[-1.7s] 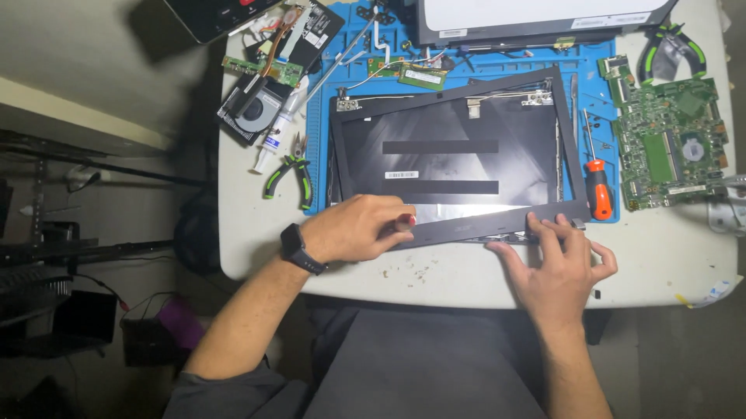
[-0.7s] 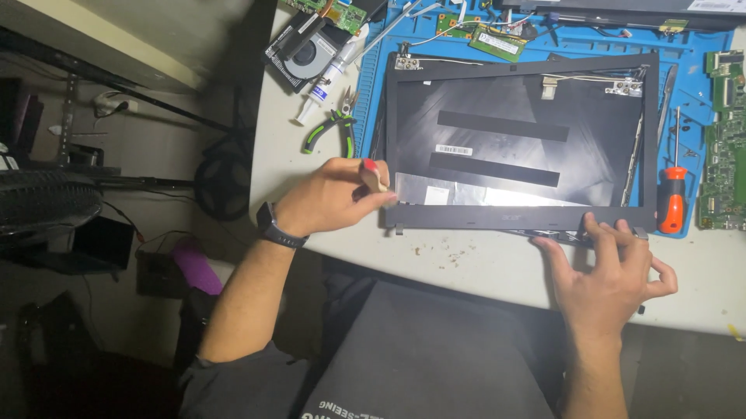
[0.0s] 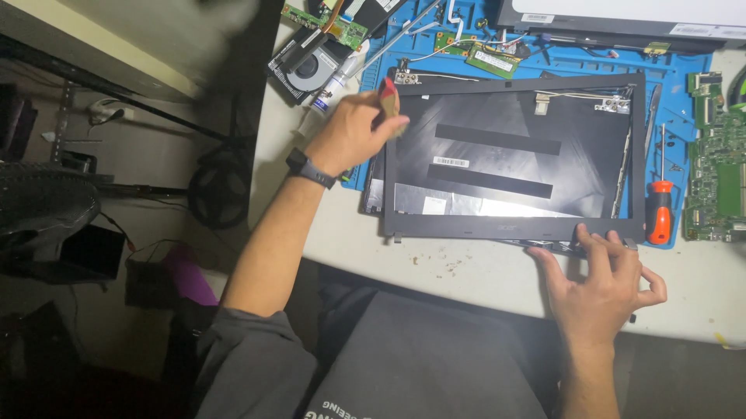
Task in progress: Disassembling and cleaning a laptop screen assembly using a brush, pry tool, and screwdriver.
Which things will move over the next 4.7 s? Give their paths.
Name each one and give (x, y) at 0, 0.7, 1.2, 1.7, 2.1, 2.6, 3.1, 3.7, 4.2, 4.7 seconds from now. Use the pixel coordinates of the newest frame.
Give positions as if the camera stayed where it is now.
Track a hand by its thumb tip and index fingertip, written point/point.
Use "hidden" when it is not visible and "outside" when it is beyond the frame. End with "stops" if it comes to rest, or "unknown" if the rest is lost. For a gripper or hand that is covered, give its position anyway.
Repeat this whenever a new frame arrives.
wooden brush with red tip: (390, 107) (511, 55) (396, 72) (384, 188) (378, 183) (357, 173) (385, 149) (469, 55) (547, 40) (700, 46)
left hand: (405, 118)/(393, 126) (524, 72)/(512, 80) (410, 84)/(398, 97) (400, 204)/(391, 202) (393, 198)/(383, 206) (376, 178)/(365, 184) (404, 158)/(387, 167) (486, 74)/(463, 80) (564, 55)/(542, 72) (705, 74)/(675, 78)
right hand: (530, 246)/(578, 232) (531, 249)/(581, 234) (532, 247)/(582, 235) (529, 245)/(578, 233) (530, 243)/(579, 231) (530, 251)/(580, 231) (466, 244)/(471, 210) (478, 236)/(477, 210) (484, 237)/(485, 214) (484, 240)/(486, 216)

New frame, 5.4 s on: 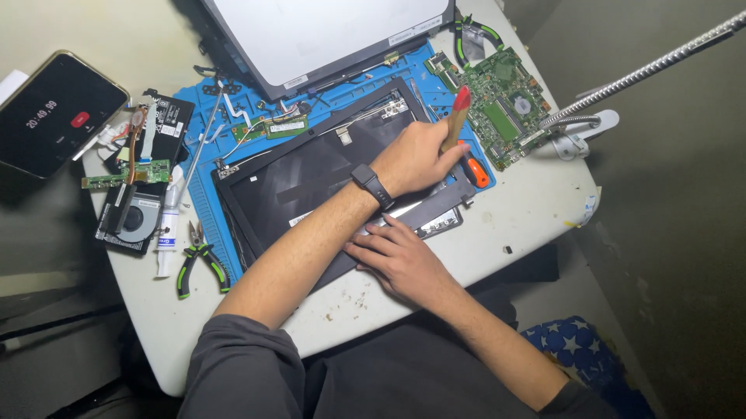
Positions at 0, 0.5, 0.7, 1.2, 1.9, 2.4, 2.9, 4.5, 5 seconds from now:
wooden brush with red tip: (456, 126) (426, 182) (362, 196) (121, 373) (92, 373) (103, 309) (166, 244) hidden hidden
black screen bezel frame: (345, 193) (347, 192) (350, 188) (352, 175) (397, 26) (299, 149) (299, 160) hidden hidden
left hand: (465, 150)/(447, 149) (431, 205)/(410, 202) (357, 213)/(346, 213) (157, 346)/(169, 343) (121, 355)/(132, 341) (134, 290)/(142, 273) (196, 243)/(198, 231) unknown
right hand: (357, 266)/(346, 250) (365, 265)/(351, 253) (369, 264)/(352, 254) (349, 246)/(328, 228) (395, 130)/(383, 93) (362, 172)/(356, 145) (361, 215)/(356, 185) (368, 225)/(359, 215) (366, 226)/(357, 215)

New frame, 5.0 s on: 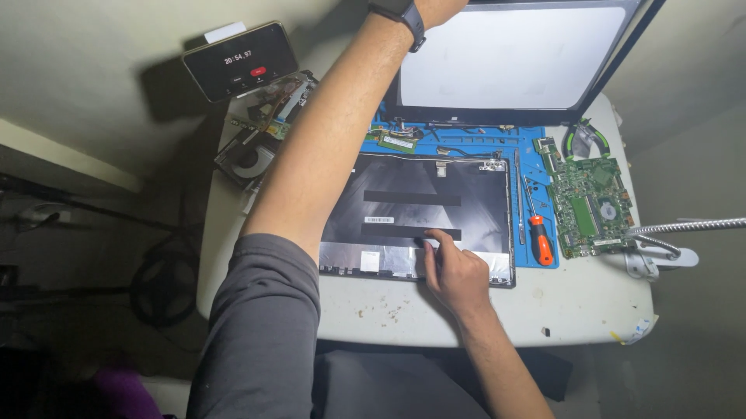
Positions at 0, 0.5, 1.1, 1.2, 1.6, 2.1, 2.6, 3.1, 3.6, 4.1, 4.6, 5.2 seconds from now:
wooden brush with red tip: hidden (440, 43) (305, 149) (315, 148) (304, 228) (311, 240) (342, 153) (390, 158) (363, 185) (401, 178) (312, 238) (300, 256)
right hand: (431, 248)/(427, 235) (429, 246)/(427, 239) (391, 279)/(405, 239) (389, 282)/(403, 240) (391, 278)/(404, 242) (391, 279)/(404, 242) (391, 281)/(405, 243) stops

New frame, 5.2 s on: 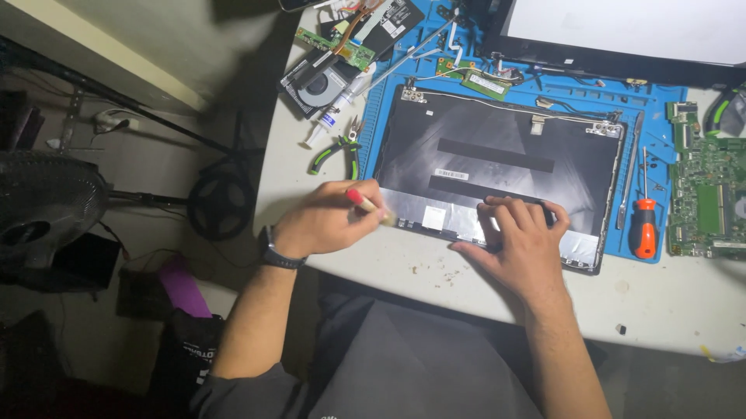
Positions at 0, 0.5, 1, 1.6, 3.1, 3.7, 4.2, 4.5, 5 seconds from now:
wooden brush with red tip: (369, 206) (442, 173) (488, 193) (555, 228) (403, 190) (419, 150) (316, 139) (350, 161) (380, 129)
left hand: (384, 208)/(382, 212) (457, 173)/(445, 181) (512, 198)/(505, 201) (591, 231)/(569, 234) (416, 192)/(389, 213) (435, 154)/(427, 165) (323, 155)/(311, 155) (341, 185)/(335, 163) (370, 155)/(378, 145)
right hand: (457, 246)/(485, 212) (530, 268)/(585, 224) (602, 271)/(598, 282) (552, 268)/(626, 254) (550, 267)/(623, 255) (550, 268)/(622, 256) (576, 269)/(598, 272) (561, 251)/(577, 253) (508, 245)/(523, 234)

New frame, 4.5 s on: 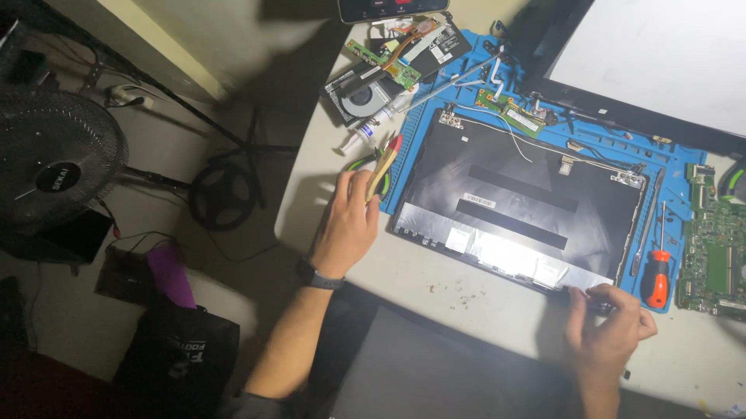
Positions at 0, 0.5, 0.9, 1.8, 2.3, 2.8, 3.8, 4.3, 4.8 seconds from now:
wooden brush with red tip: (380, 172) (413, 146) (414, 143) (406, 157) stops
thin metal hinge bracket: (449, 84) (449, 84) (449, 84) (449, 84) (449, 84) (449, 84) (413, 75) (352, 153) (400, 172)
thin metal hinge bracket: (452, 87) (452, 87) (452, 87) (442, 92) (420, 105) (563, 222) (513, 168) (437, 72) (426, 71)
left hand: (375, 195)/(373, 173) (405, 170)/(415, 162) (414, 156)/(422, 155) (429, 104)/(432, 105) (442, 126)/(448, 124) (515, 261)/(517, 256) (382, 129)/(383, 130) (330, 200)/(333, 195) (365, 225)/(371, 221)
right hand: (578, 288)/(594, 293) (528, 276)/(545, 267) (525, 274)/(537, 267) (529, 274)/(543, 270) (529, 274)/(544, 268) (522, 241)/(513, 234) (494, 182)/(488, 190) (429, 62)/(431, 80) (436, 56)/(443, 72)

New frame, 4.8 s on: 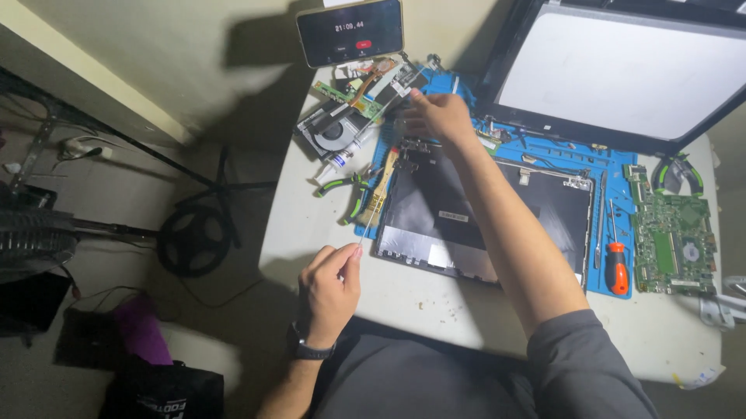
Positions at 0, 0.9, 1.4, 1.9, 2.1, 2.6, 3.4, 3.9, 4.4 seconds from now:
thin metal hinge bracket: (382, 196) (401, 175) (400, 174) (399, 174) (399, 174) (399, 172) (397, 178) (414, 176) (414, 176)
left hand: (355, 249)/(359, 245) (389, 213)/(392, 216) (384, 216)/(387, 202) (383, 223)/(388, 204) (381, 221)/(387, 205) (382, 217)/(388, 202) (381, 237)/(384, 234) (445, 249)/(436, 248) (444, 246)/(431, 253)
right hand: (401, 90)/(408, 102) (429, 173)/(432, 148) (425, 173)/(426, 146) (425, 171)/(424, 142) (425, 171)/(424, 142) (424, 170)/(422, 142) (395, 180)/(415, 145) (479, 195)/(489, 166) (618, 177)/(625, 166)

